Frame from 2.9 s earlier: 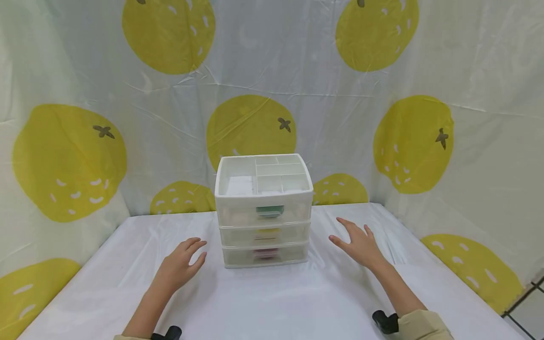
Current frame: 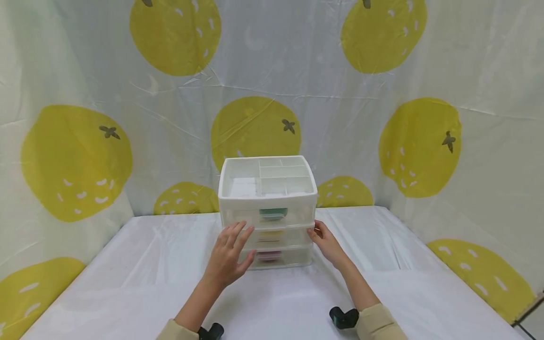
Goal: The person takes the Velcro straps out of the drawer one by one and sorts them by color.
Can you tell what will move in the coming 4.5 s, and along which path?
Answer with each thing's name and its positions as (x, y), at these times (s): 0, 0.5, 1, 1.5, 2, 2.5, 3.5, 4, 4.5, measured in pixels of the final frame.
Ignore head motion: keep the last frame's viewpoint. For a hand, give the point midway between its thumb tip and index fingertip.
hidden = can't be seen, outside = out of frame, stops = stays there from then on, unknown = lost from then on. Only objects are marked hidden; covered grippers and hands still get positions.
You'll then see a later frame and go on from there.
left hand: (258, 240) (268, 237) (268, 231) (271, 227) (271, 220) (273, 213) (272, 211) (271, 215) (270, 219)

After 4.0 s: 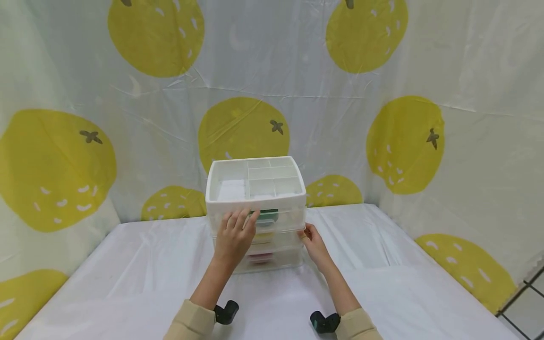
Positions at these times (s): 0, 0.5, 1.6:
left hand: (260, 217) (259, 221) (261, 230)

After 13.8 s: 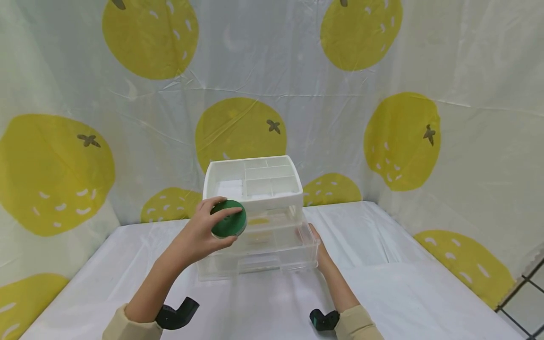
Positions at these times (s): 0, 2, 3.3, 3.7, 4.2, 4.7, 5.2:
green Velcro strap roll: (228, 218) (165, 224) (157, 249) (154, 254) (152, 263) (154, 267) (154, 269)
left hand: (243, 226) (177, 225) (166, 250) (163, 255) (162, 263) stops

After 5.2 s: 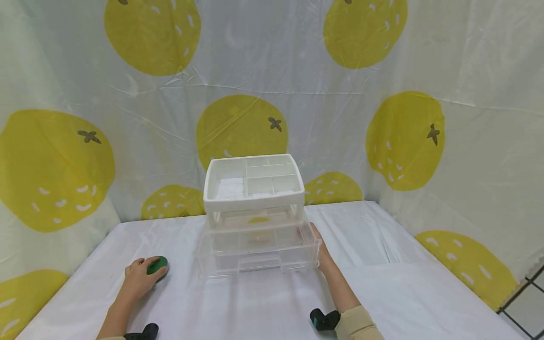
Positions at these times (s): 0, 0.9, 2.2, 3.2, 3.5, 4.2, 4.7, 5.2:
clear plastic drawer: (259, 252) (259, 252) (259, 252) (259, 252) (259, 251) (260, 246) (259, 236) (257, 226)
left hand: (165, 263) (178, 248) (191, 240) (230, 268) (233, 271) (237, 262) (238, 248) (236, 235)

